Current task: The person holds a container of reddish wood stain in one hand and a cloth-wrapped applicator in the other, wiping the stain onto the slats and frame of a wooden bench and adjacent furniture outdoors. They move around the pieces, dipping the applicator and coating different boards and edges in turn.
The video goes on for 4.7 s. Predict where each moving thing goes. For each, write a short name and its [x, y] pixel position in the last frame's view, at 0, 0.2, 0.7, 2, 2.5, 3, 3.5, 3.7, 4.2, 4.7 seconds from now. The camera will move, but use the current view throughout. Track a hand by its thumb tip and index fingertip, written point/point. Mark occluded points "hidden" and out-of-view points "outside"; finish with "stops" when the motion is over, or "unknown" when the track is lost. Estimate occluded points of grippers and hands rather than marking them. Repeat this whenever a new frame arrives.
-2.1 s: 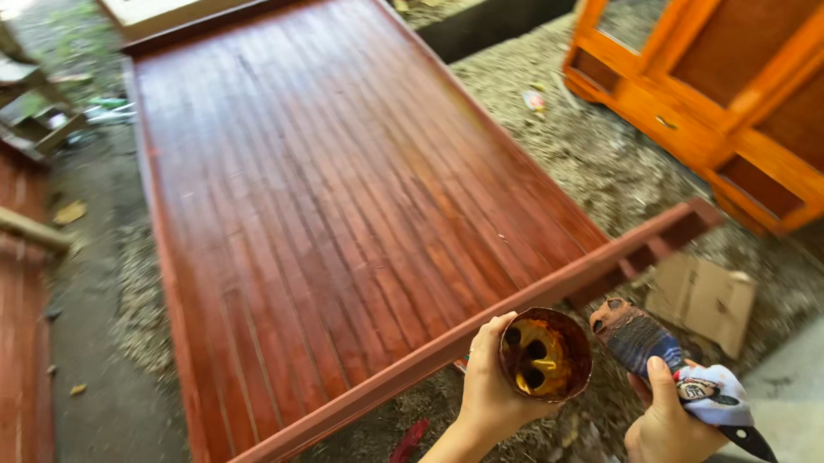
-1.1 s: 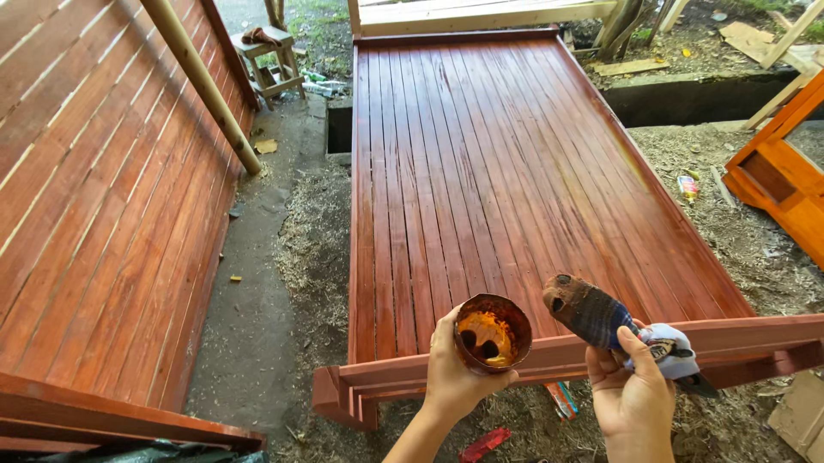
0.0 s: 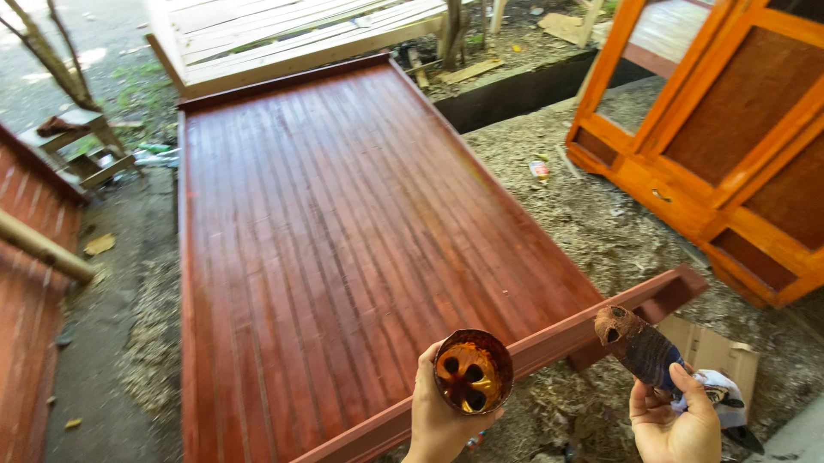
round plastic stain container: [472, 373] [536, 340] [649, 275] [723, 139] [579, 100] [513, 91] [516, 87] [526, 84] [546, 77] [553, 72]
cloth-wrapped brush applicator: [669, 373] [754, 357] outside [777, 108] [596, 63] [485, 67] [458, 63] [465, 64] [482, 68] [505, 57]
left hand: [501, 408]/[450, 337] [564, 374]/[515, 310] [671, 306]/[631, 250] [746, 151]/[690, 131] [600, 104]/[556, 101] [531, 85]/[500, 102] [518, 77]/[518, 100] [525, 74]/[531, 96] [543, 67]/[551, 87] [550, 66]/[562, 79]
right hand: [678, 367]/[680, 367] [755, 353]/[767, 347] outside [786, 101]/[785, 102] [601, 57]/[598, 56] [485, 58]/[478, 60] [450, 47]/[448, 61] [463, 53]/[455, 66] [481, 62]/[477, 70] [505, 50]/[499, 60]

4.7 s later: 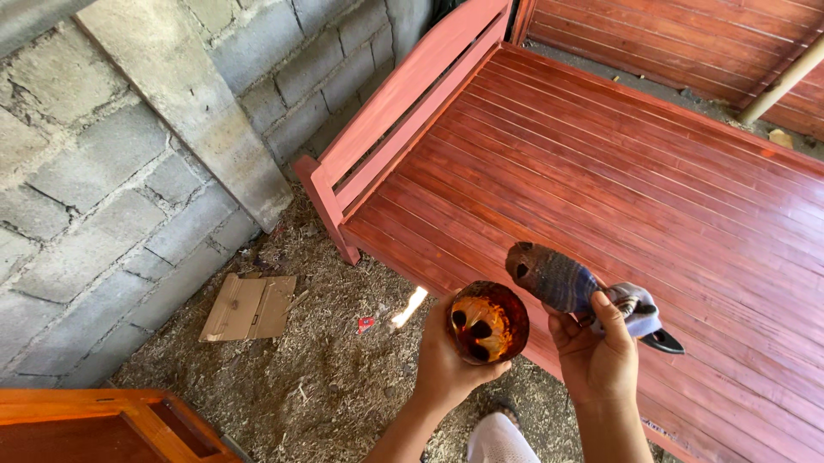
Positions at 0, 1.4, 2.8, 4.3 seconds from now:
round plastic stain container: [488, 323] [583, 226] [558, 186] [438, 205]
cloth-wrapped brush applicator: [588, 296] [603, 216] [612, 149] [505, 198]
left hand: [507, 361]/[463, 296] [587, 229]/[567, 193] [574, 208]/[533, 159] [463, 217]/[415, 194]
right hand: [598, 297]/[592, 287] [604, 230]/[597, 204] [609, 170]/[604, 133] [513, 195]/[506, 192]

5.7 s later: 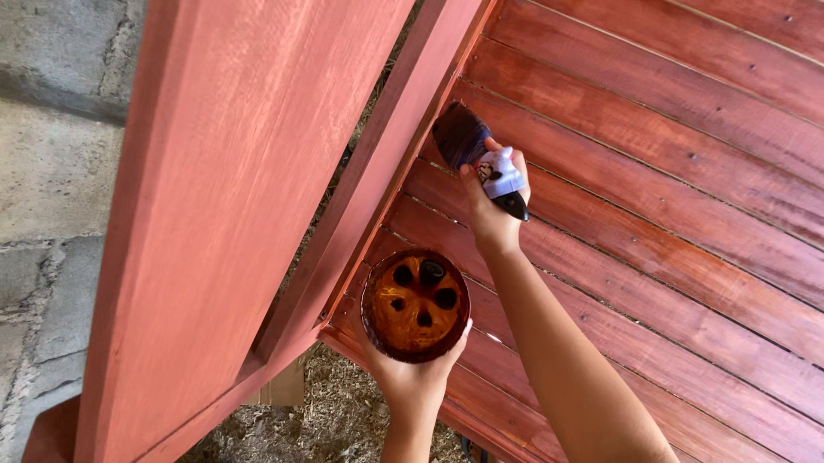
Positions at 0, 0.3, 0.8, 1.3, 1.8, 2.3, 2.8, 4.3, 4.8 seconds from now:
round plastic stain container: [415, 305] [400, 316] [403, 311] [396, 308] [384, 322] [362, 370] [349, 390] [302, 438] [340, 414]
cloth-wrapped brush applicator: [480, 158] [463, 165] [482, 133] [503, 117] [469, 151] [430, 222] [440, 225] [379, 324] [405, 302]
left hand: [467, 328]/[382, 288] [452, 339]/[356, 300] [459, 333]/[384, 295] [451, 331]/[362, 294] [438, 340]/[337, 312] [422, 382]/[325, 353] [409, 402]/[314, 379] [357, 445]/[267, 435] [401, 428]/[299, 406]
right hand: [461, 161]/[485, 133] [446, 177]/[464, 156] [462, 143]/[482, 118] [483, 124]/[506, 93] [450, 155]/[469, 126] [410, 232]/[428, 204] [421, 235]/[438, 209] [366, 338]/[374, 307] [389, 319]/[398, 288]

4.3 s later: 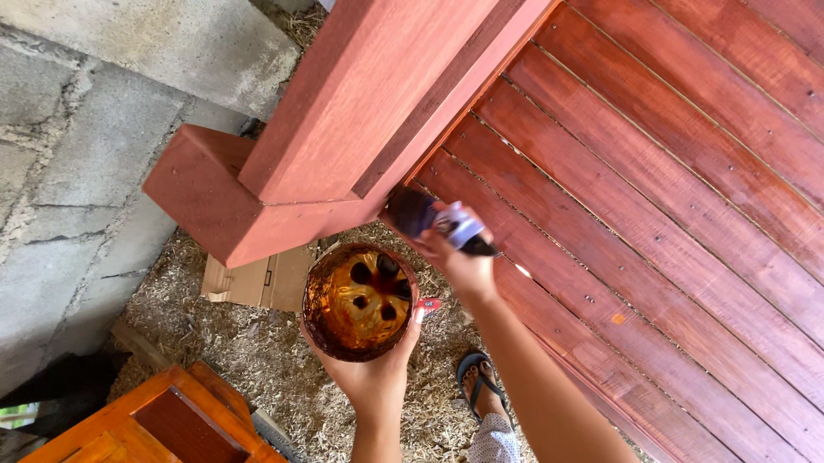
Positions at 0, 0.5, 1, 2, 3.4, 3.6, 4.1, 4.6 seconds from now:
round plastic stain container: [359, 304] [415, 279] [543, 161] [562, 111] [422, 456] outside outside hidden
cloth-wrapped brush applicator: [439, 221] [476, 199] [688, 23] [619, 17] outside outside hidden hidden
left hand: [414, 320]/[323, 295] [474, 302]/[373, 265] [598, 200]/[520, 136] [619, 158]/[528, 86] outside/[363, 397] outside/[362, 460] outside unknown
right hand: [424, 231]/[436, 204] [457, 212]/[470, 185] [674, 17]/outside [597, 18]/outside [813, 421]/outside outside unknown

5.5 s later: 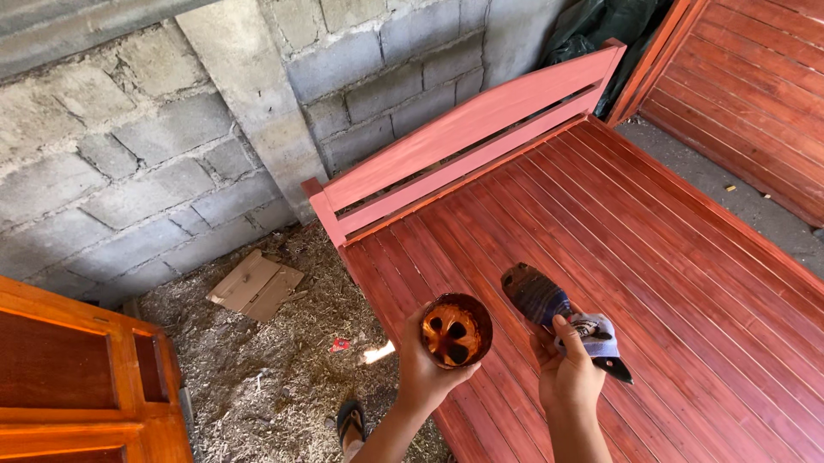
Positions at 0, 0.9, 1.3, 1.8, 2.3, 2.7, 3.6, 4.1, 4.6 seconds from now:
round plastic stain container: [455, 332] [317, 303] [275, 296] [269, 254] [287, 227] [291, 206] [274, 172] [272, 200] [297, 270]
cloth-wrapped brush applicator: [566, 322] [329, 303] [280, 293] [257, 255] [329, 216] [305, 198] [298, 171] [349, 227] [352, 286]
left hand: [479, 357]/[434, 306] [338, 324]/[294, 269] [297, 310]/[255, 266] [283, 266]/[248, 227] [298, 242]/[266, 202] [300, 218]/[271, 183] [287, 189]/[254, 146] [283, 219]/[260, 182] [309, 286]/[290, 252]
right hand: [560, 321]/[571, 309] [320, 323]/[328, 294] [276, 312]/[281, 282] [255, 273]/[250, 243] [318, 216]/[330, 212] [288, 203]/[306, 192] [289, 177]/[298, 170] [348, 226]/[364, 222] [353, 277]/[362, 280]

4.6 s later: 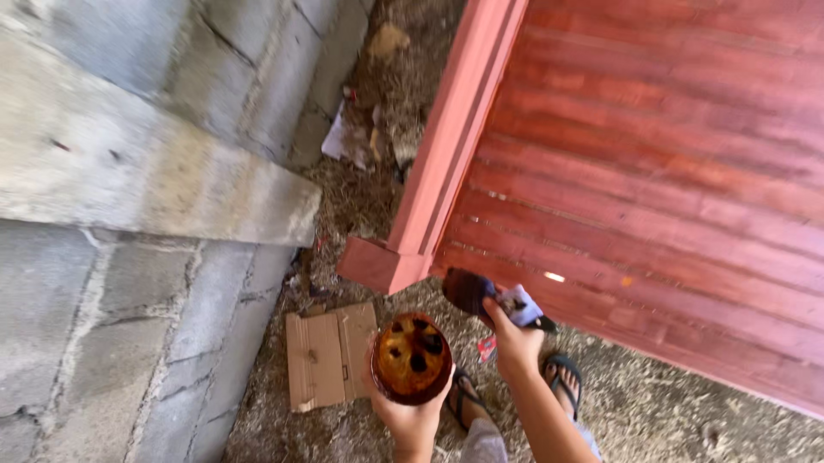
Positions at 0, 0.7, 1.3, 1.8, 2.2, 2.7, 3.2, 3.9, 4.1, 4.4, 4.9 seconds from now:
round plastic stain container: [411, 359] [384, 369] [371, 375] [362, 377] [361, 370] [368, 362] [367, 367] [365, 368] [361, 368] [356, 368] [355, 371]
cloth-wrapped brush applicator: [496, 302] [461, 295] [465, 333] [449, 310] [452, 305] [459, 301] [459, 311] [470, 302] [460, 304] [473, 309] [464, 309]
left hand: [450, 365]/[372, 341] [424, 381]/[354, 362] [412, 381]/[339, 367] [404, 387]/[331, 372] [404, 379]/[331, 364] [411, 373]/[331, 360] [410, 376]/[339, 362] [406, 375]/[337, 361] [406, 376]/[338, 358] [399, 377]/[333, 360] [397, 377]/[345, 360]
right hand: [486, 290]/[497, 280] [448, 292]/[458, 281] [454, 342]/[470, 314] [461, 320]/[473, 299] [466, 316]/[470, 297] [465, 302]/[468, 286] [464, 315]/[475, 297] [480, 309]/[481, 290] [462, 302]/[466, 287] [466, 302]/[476, 293] [462, 307]/[469, 296]

